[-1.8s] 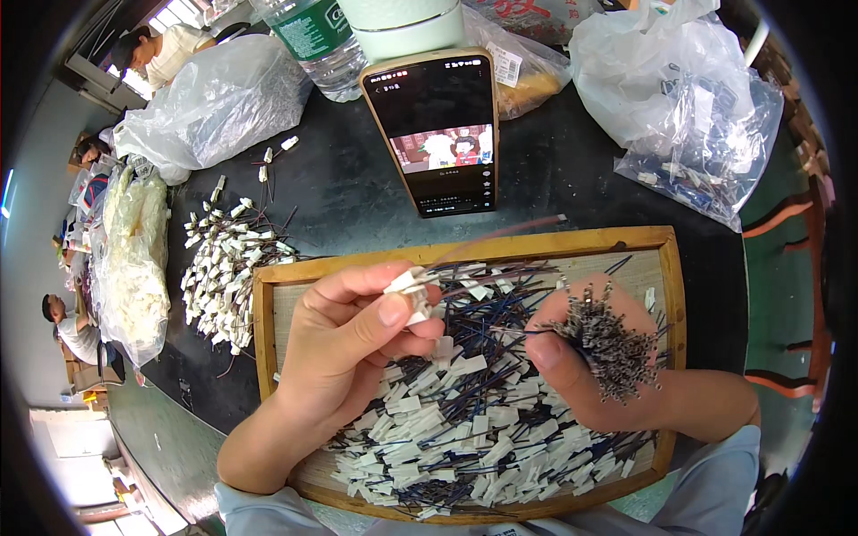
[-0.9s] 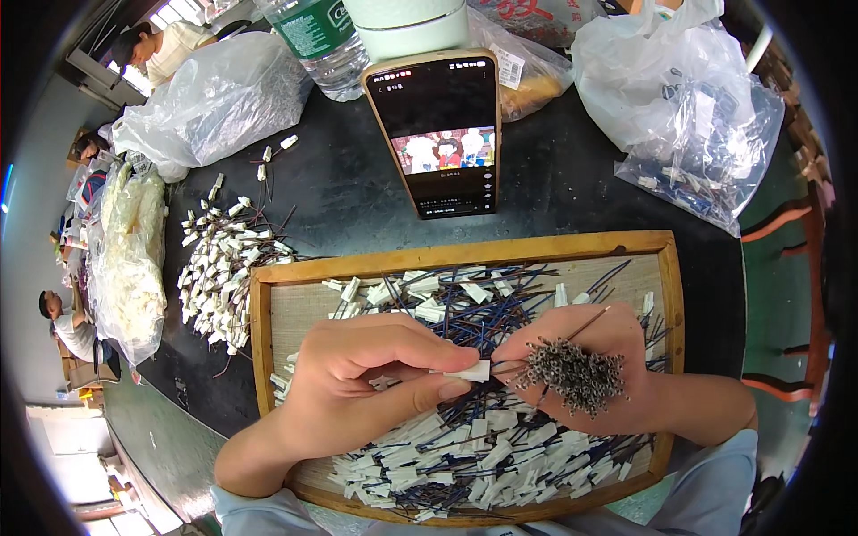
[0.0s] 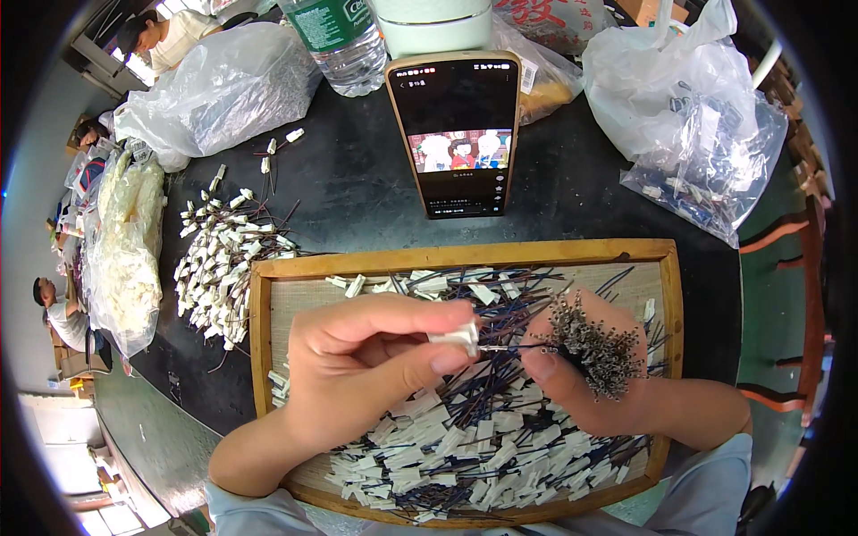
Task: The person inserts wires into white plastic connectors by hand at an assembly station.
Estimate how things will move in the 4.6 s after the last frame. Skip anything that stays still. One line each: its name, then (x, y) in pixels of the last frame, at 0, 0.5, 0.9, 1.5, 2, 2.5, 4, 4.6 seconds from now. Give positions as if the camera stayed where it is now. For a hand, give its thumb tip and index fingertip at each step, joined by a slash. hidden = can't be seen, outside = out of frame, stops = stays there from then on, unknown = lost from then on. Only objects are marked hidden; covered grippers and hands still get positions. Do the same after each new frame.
bundle of blue wires: (593, 348) (614, 343) (616, 340) (592, 349) (586, 350) (640, 313) (610, 309) (641, 282)
white connector with brown wire: (456, 338) (482, 362) (483, 358) (494, 361) (465, 332) (436, 304) (430, 322) hidden
left hand: (449, 356)/(455, 303) (465, 381)/(472, 352) (462, 379)/(477, 354) (465, 381)/(486, 358) (470, 394)/(492, 373) (393, 304)/(391, 268) (420, 352)/(415, 378) (329, 198)/(329, 180)
right hand: (522, 361)/(535, 347) (536, 350)/(554, 346) (540, 348)/(554, 340) (523, 369)/(523, 348) (514, 392)/(502, 372) (546, 341)/(550, 327) (537, 331)/(537, 329) (614, 254)/(596, 323)

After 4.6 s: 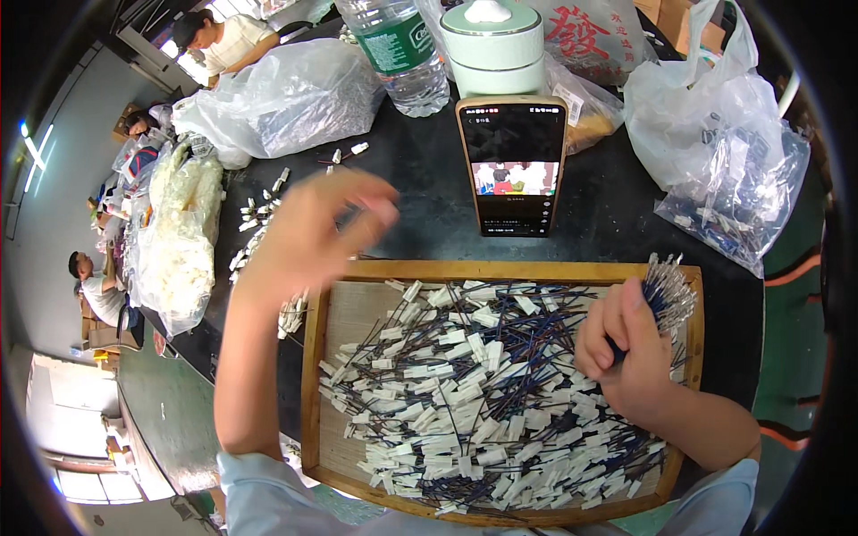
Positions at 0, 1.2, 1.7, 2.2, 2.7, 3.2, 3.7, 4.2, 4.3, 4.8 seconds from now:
bundle of blue wires: (660, 301) (630, 303) (625, 306) stops
bunch of white connectors with brown wires: hidden hidden hidden hidden hidden (322, 204) (325, 141) (340, 164) (335, 165) (269, 168)
left hand: (386, 213)/(385, 197) (393, 189)/(397, 176) (395, 199)/(404, 191) (425, 199)/(395, 177) (344, 165)/(353, 144) (314, 212)/(326, 197) (318, 152)/(325, 141) (331, 164)/(345, 146) (328, 173)/(329, 158) (274, 168)/(274, 172)
right hand: (636, 276)/(618, 338) (580, 296)/(588, 353) (573, 301)/(582, 350) (575, 303)/(582, 354) (571, 302)/(579, 351) (572, 306)/(584, 358) (569, 309)/(578, 352) (569, 311)/(580, 353) (574, 307)/(581, 360) (571, 311)/(573, 345)

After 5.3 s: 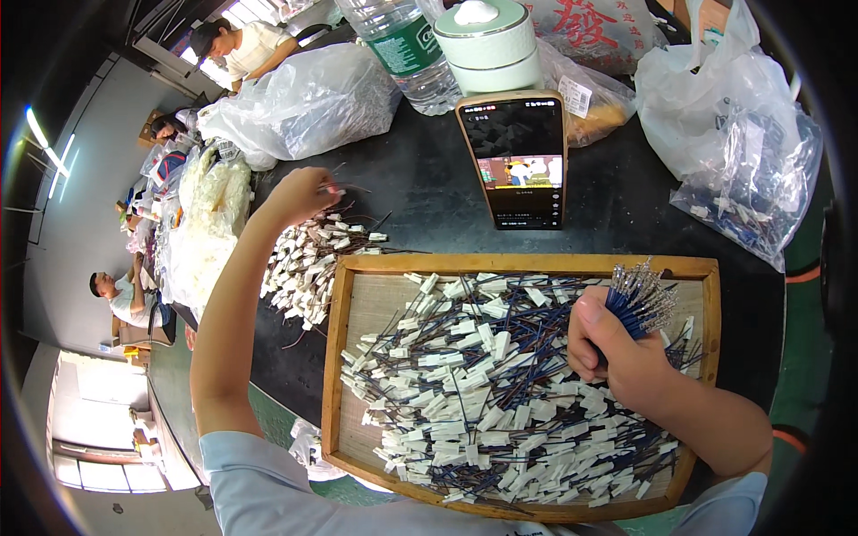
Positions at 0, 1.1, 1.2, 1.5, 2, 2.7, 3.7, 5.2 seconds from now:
bunch of white connectors with brown wires: (328, 188) (283, 259) (279, 264) (281, 328) (275, 319) (287, 326) (279, 305) (267, 306)
left hand: (337, 198)/(331, 191) (292, 257)/(296, 262) (291, 274)/(294, 276) (296, 327)/(297, 307) (279, 319)/(274, 315) (295, 324)/(288, 317) (292, 304)/(285, 288) (258, 286)/(268, 289)
right hand: (583, 297)/(587, 341) (588, 295)/(597, 340) (589, 294)/(596, 339) (593, 290)/(598, 343) (598, 289)/(603, 342) (594, 290)/(600, 340) stops

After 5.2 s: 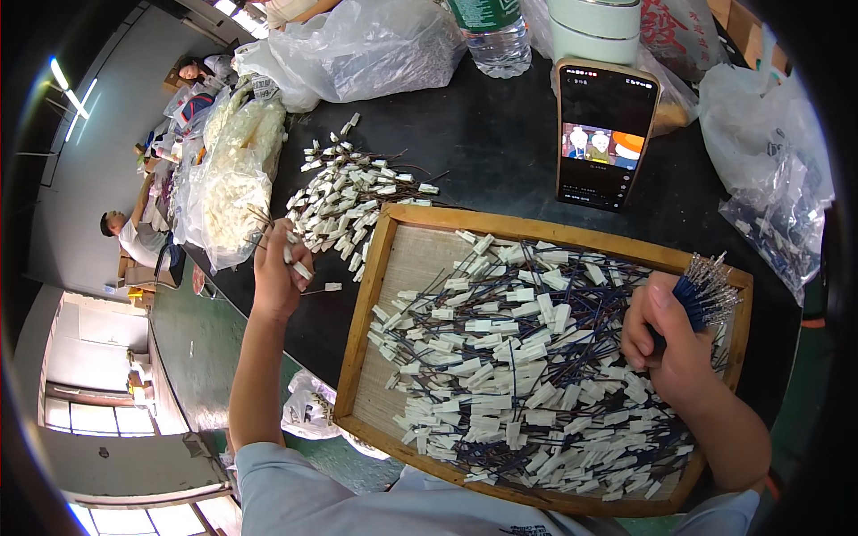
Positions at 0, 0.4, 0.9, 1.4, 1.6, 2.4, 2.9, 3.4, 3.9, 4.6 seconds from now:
bunch of white connectors with brown wires: (290, 252) (294, 266) (250, 312) (268, 324) (277, 354) (299, 283) (347, 276) (290, 272) (359, 248) (296, 267)
left hand: (283, 229)/(293, 233) (282, 239)/(291, 235) (230, 293)/(246, 302) (265, 318)/(277, 320) (279, 334)/(283, 336) (320, 268)/(328, 263) (345, 284)/(338, 265) (275, 247)/(293, 259) (359, 260)/(352, 246) (288, 243)/(298, 237)

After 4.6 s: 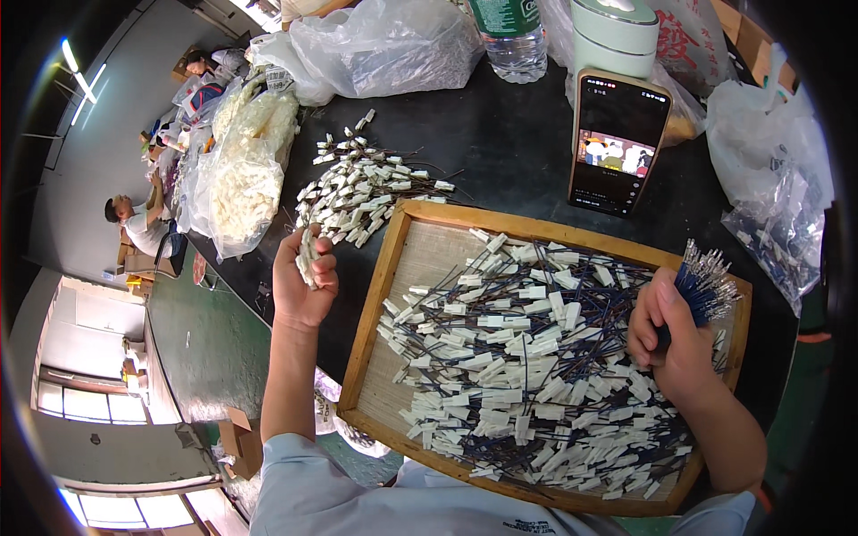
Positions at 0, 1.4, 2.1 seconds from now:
bundle of blue wires: (700, 287) (689, 315) (674, 316)
bunch of white connectors with brown wires: (308, 257) (539, 284) (557, 328)
left hand: (301, 233)/(312, 227) (574, 298)/(592, 270) (586, 335)/(598, 319)
right hand: (662, 278)/(661, 318) (631, 328)/(637, 308) (621, 328)/(616, 317)

